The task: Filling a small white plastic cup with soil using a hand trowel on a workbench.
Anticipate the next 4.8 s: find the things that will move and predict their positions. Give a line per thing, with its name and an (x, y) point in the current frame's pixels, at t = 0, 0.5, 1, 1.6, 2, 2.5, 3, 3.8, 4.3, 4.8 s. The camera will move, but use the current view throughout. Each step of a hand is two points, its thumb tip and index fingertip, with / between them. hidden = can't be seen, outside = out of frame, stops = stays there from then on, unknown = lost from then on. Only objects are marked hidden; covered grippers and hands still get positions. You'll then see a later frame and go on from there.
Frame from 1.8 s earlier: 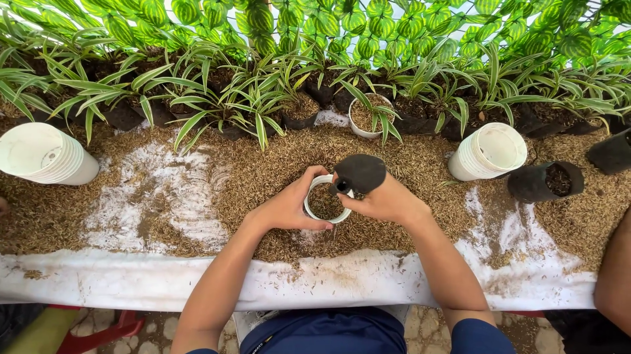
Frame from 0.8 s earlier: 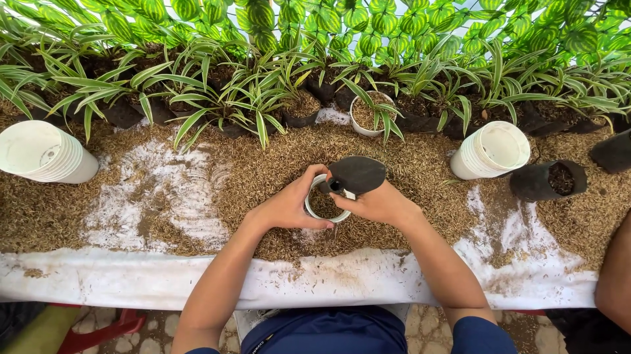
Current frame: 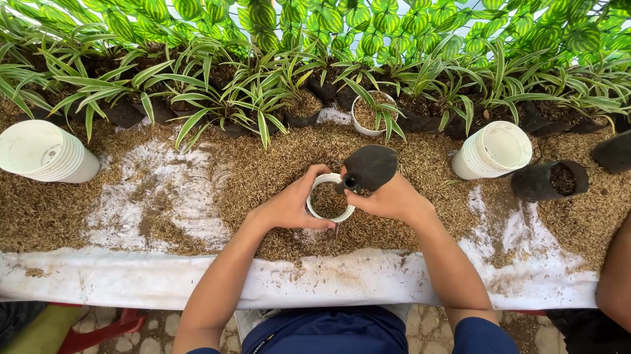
small white plastic cup: (330, 199) (328, 200) (330, 198) (332, 199) (298, 181) (294, 177) (288, 173) (291, 174) (317, 190) (335, 201)
dark hand trowel: (365, 172) (356, 178) (363, 173) (371, 152) (378, 185) (337, 206) (342, 197) (353, 204) (381, 170) (376, 179)
left hand: (335, 230)/(331, 176) (335, 231)/(332, 177) (334, 230)/(331, 176) (333, 229)/(332, 176) (289, 212)/(292, 150) (288, 211)/(278, 146) (283, 209)/(262, 146) (286, 209)/(267, 148) (319, 222)/(314, 161) (335, 234)/(335, 165)
right hand: (341, 188)/(344, 189) (334, 200)/(335, 201) (342, 186)/(354, 190) (361, 179)/(356, 169) (404, 195)/(403, 189) (351, 220)/(354, 207) (360, 210)/(361, 196) (366, 215)/(368, 202) (407, 187)/(407, 174) (406, 189)/(402, 171)

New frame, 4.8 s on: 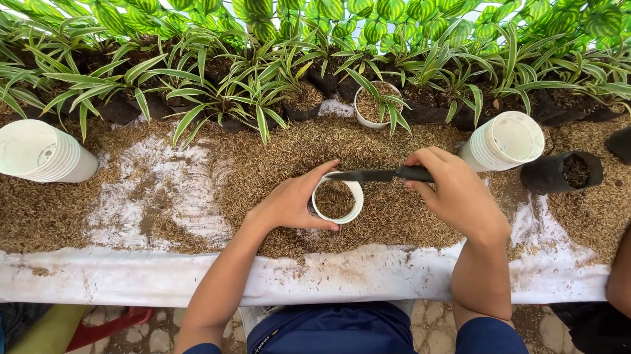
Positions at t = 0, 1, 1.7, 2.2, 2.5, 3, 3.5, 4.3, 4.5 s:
dark hand trowel: (380, 175) (368, 175) (362, 177) (373, 176) (359, 182) (363, 174) (368, 172) (365, 178) (362, 174)
left hand: (337, 232)/(337, 160) (339, 231)/(340, 167) (340, 231)/(340, 167) (340, 231)/(340, 168) (340, 231)/(340, 166) (338, 231)/(332, 174) (322, 226)/(339, 159) (324, 228)/(340, 167) (335, 237)/(339, 167)
right hand: (411, 185)/(407, 167) (348, 204)/(346, 195) (336, 203)/(334, 199) (345, 188)/(349, 190) (338, 198)/(338, 201) (333, 183)/(344, 190) (336, 181)/(333, 174) (337, 185)/(340, 187) (335, 184)/(340, 187)

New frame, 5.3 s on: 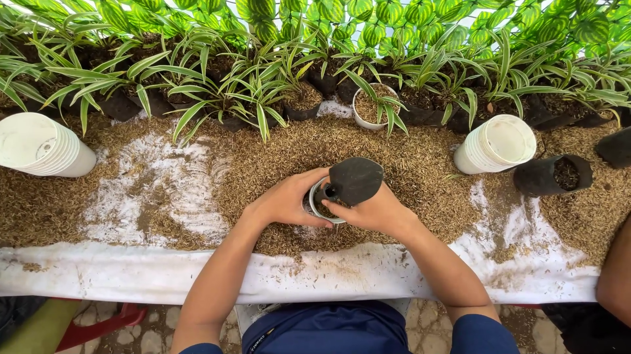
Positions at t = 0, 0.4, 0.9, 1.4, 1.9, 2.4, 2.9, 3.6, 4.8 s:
dark hand trowel: (350, 183) (358, 187) (368, 180) (370, 181) (374, 180) (368, 174) (370, 175) (367, 170) (367, 149)
left hand: (330, 228)/(342, 170) (332, 231)/(342, 167) (335, 234)/(342, 169) (337, 234)/(342, 170) (335, 233)/(341, 168) (337, 233)/(340, 170) (338, 233)/(340, 171) (338, 233)/(339, 171) (310, 227)/(330, 174)
right hand: (326, 198)/(323, 197) (329, 205)/(338, 209) (343, 191)/(349, 187) (345, 191)/(357, 193) (350, 203)/(352, 199) (346, 194)/(345, 189) (351, 203)/(348, 195) (338, 185)/(346, 189) (392, 172)/(393, 162)

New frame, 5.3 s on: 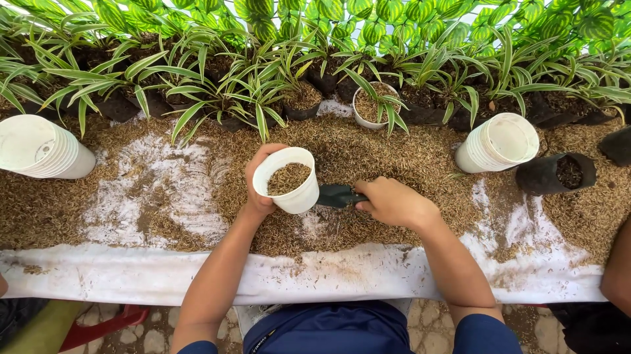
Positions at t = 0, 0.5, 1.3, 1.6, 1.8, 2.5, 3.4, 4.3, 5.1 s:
small white plastic cup: (288, 180) (322, 210) (336, 206) (331, 214) (328, 233) (330, 233) (334, 198) stops
dark hand trowel: (344, 197) (350, 189) (383, 182) (393, 187) (380, 203) (348, 189) (391, 125) (375, 168) (371, 166)
left hand: (265, 208)/(289, 150) (299, 222)/(334, 182) (326, 238)/(337, 185) (317, 241)/(338, 194) (304, 256)/(342, 208) (309, 256)/(341, 212) (320, 227)/(334, 171) (323, 227)/(344, 167) (340, 226)/(336, 163)
right hand: (360, 207)/(361, 204) (361, 203)/(358, 192) (419, 194)/(416, 180) (426, 197)/(430, 190) (410, 212)/(409, 209) (372, 199)/(371, 186) (396, 163)/(398, 136) (354, 191)/(350, 182) (340, 174)/(348, 181)

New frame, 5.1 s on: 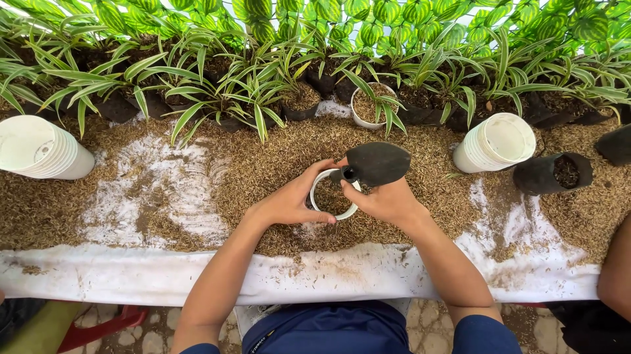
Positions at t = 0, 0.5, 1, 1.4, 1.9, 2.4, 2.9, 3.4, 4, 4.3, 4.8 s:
dark hand trowel: (370, 166) (353, 170) (366, 167) (369, 168) (363, 178) (357, 173) (356, 174) (359, 183) (369, 171) (357, 169) (358, 173)
right hand: (338, 174)/(347, 181) (333, 185)/(331, 181) (346, 180)/(342, 173) (352, 186)/(349, 184) (346, 201)/(339, 191) (334, 194)/(329, 189) (333, 185)/(331, 185) (335, 201)/(337, 199) (340, 185)/(343, 189) (337, 182)/(339, 184) (332, 193)/(332, 191)

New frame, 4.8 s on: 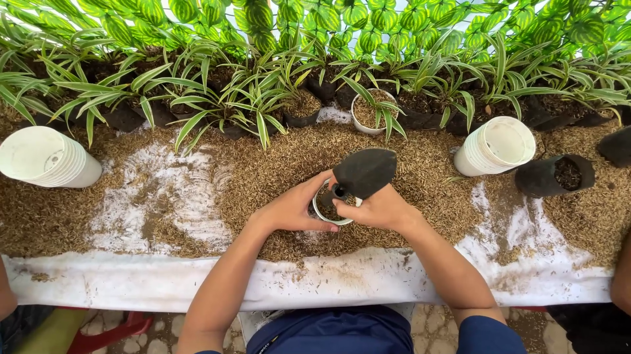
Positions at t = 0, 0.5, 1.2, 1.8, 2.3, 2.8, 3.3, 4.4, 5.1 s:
dark hand trowel: (358, 177) (366, 167) (366, 170) (360, 172) (359, 176) (364, 171) (363, 171) (359, 179) (346, 187)
left hand: (342, 235)/(343, 170) (343, 233)/(343, 167) (342, 234)/(344, 168) (342, 233)/(344, 167) (342, 235)/(342, 169) (343, 233)/(344, 168) (345, 233)/(343, 167) (324, 232)/(341, 177) (338, 236)/(346, 177)
right hand: (333, 198)/(333, 195) (343, 183)/(345, 185) (345, 190)/(344, 186) (336, 188)/(337, 186) (337, 194)/(338, 194) (341, 186)/(340, 190) (342, 187)/(340, 189) (343, 202)/(337, 197) (324, 202)/(324, 198)

